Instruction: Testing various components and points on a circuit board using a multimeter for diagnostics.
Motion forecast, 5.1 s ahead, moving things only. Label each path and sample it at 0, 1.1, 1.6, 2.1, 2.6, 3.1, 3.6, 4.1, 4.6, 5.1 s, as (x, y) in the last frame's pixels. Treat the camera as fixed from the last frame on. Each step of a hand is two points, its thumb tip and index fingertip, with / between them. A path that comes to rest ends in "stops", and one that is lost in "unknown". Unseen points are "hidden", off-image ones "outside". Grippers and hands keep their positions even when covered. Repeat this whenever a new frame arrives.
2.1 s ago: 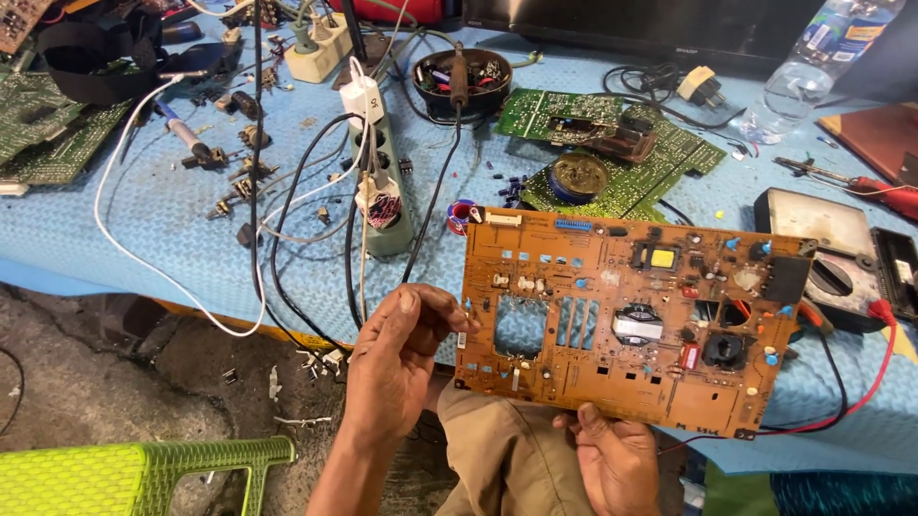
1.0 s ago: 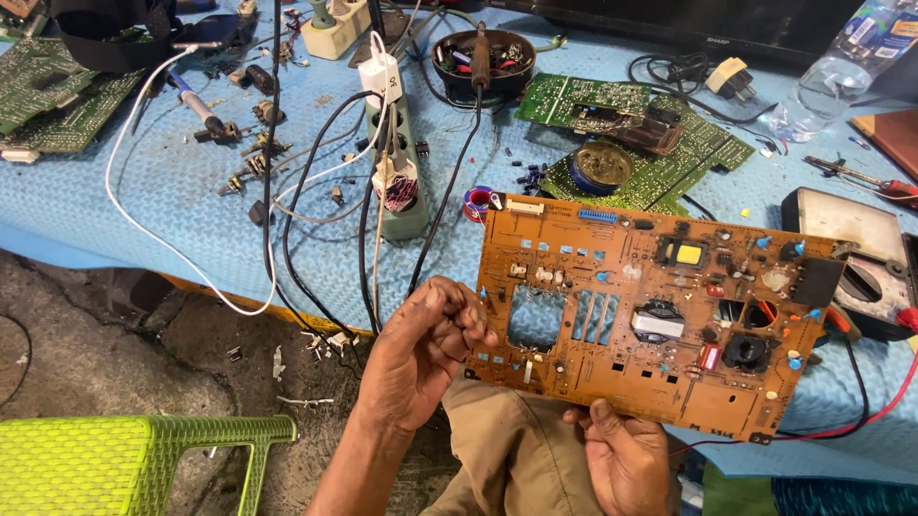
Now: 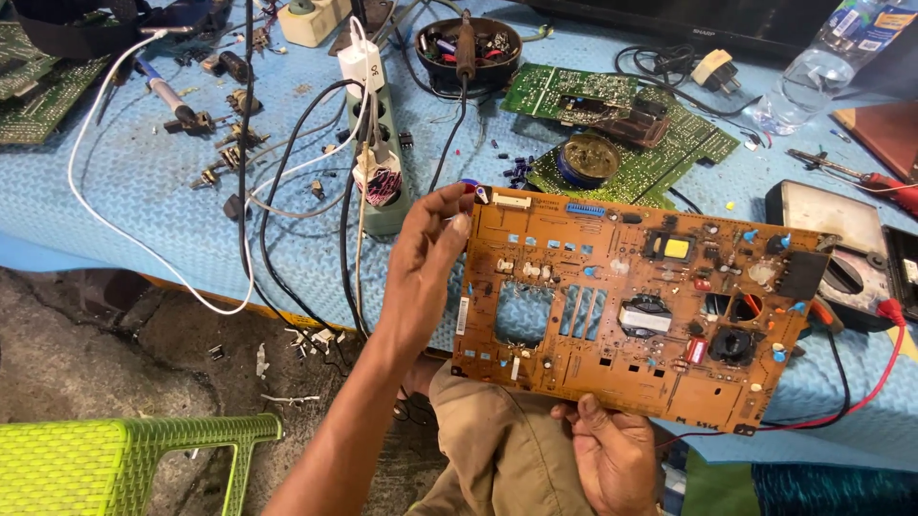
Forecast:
left hand: (460, 224)/(465, 190) (482, 220)/(471, 250) (484, 218)/(473, 251) (484, 220)/(469, 251) (485, 220)/(470, 252) (484, 220)/(467, 252) (482, 220)/(474, 249) (482, 222)/(472, 250) stops

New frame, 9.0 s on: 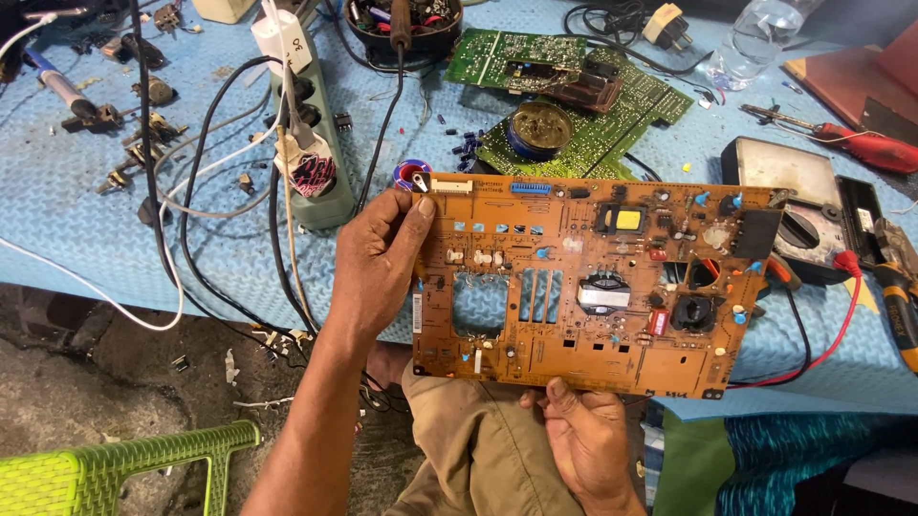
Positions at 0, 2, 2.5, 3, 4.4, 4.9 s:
large orange-brown circuit board: (588, 285) (566, 290) (569, 283) (565, 275) stops
left hand: (425, 207)/(415, 244) (410, 200)/(423, 227) (409, 197)/(423, 228) (415, 197)/(419, 228) (420, 192)/(427, 217) (421, 189)/(425, 218)

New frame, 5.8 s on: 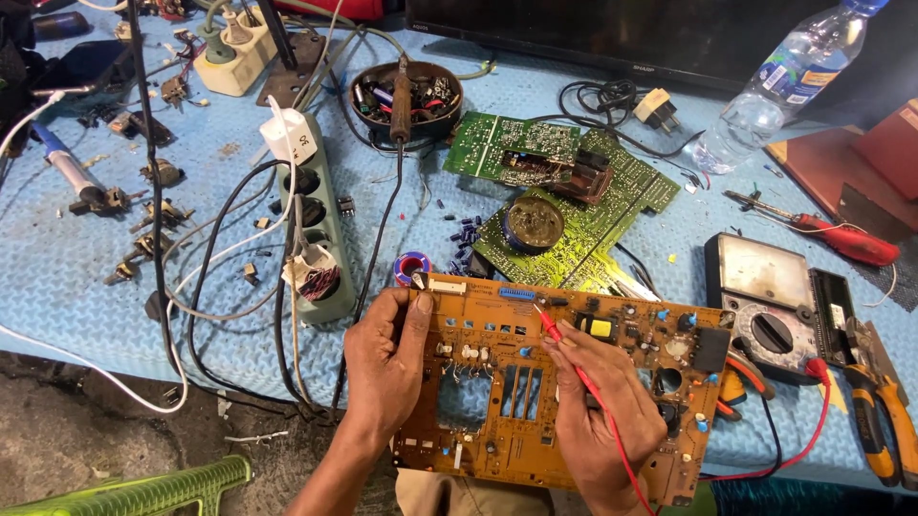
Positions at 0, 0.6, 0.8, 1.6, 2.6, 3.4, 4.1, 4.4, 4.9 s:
red multimeter test probe: (564, 347) (578, 350) (584, 352) (589, 351) (615, 391) (581, 313) (584, 315) (581, 325) (589, 320)
right hand: (550, 360)/(559, 348) (571, 369)/(579, 355) (577, 367)/(587, 357) (580, 367)/(591, 351) (629, 366)/(600, 337) (564, 312)/(568, 305) (565, 313)/(566, 306) (565, 318)/(567, 304) (546, 329)/(571, 307)

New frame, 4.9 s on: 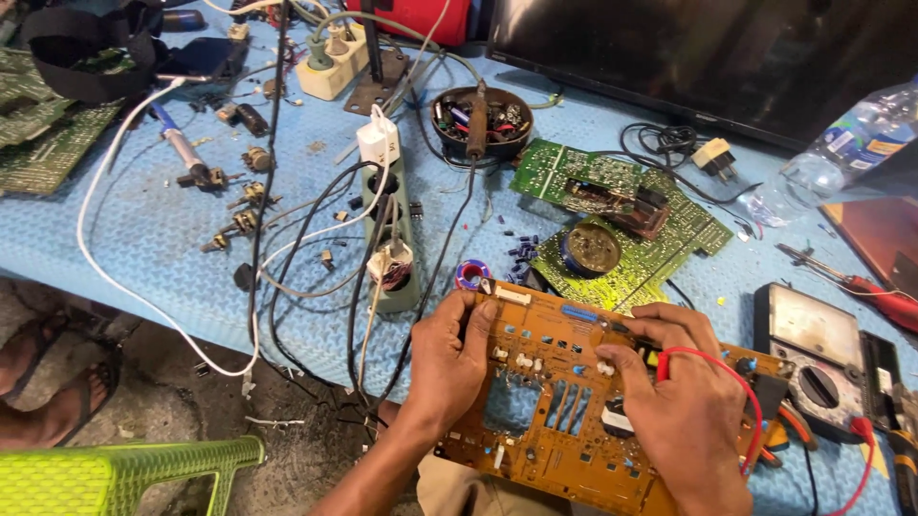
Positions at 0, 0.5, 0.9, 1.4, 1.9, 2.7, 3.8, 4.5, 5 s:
red multimeter test probe: (645, 345) (649, 345) (654, 354) (635, 349) (628, 344) (753, 441) (651, 469) (607, 461) (604, 444)
right hand: (603, 348)/(628, 332) (605, 350)/(625, 330) (634, 343)/(623, 341) (655, 355)/(620, 318) (659, 340)/(619, 316) (727, 403)/(712, 373) (634, 467)/(642, 445) (592, 458)/(605, 441) (589, 446)/(599, 427)

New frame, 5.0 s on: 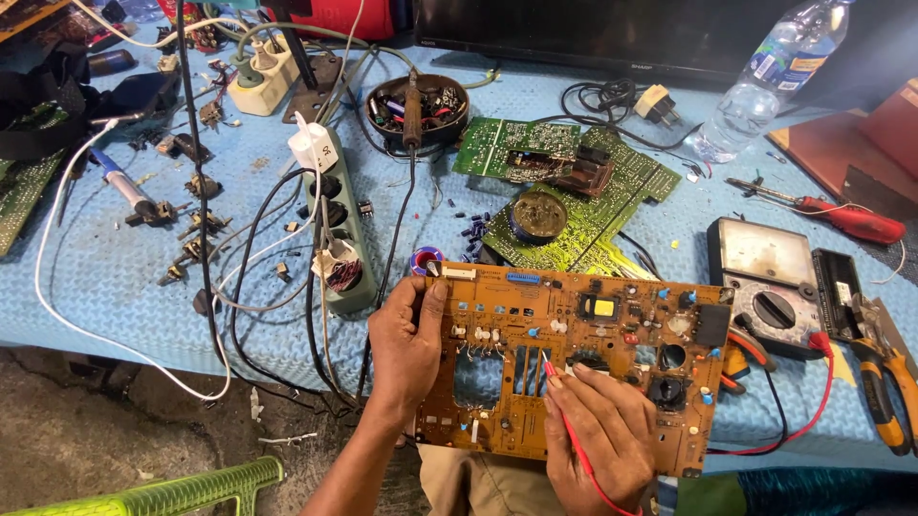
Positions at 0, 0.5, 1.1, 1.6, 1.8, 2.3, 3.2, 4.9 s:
red multimeter test probe: (559, 397) (561, 394) (556, 357) (550, 353) (558, 351) (578, 351) (646, 426) outside
right hand: (546, 401)/(552, 382) (545, 390)/(553, 383) (524, 355)/(543, 341) (525, 343)/(538, 335) (536, 340)/(547, 334) (550, 350)/(564, 337) (632, 418)/(636, 399) outside

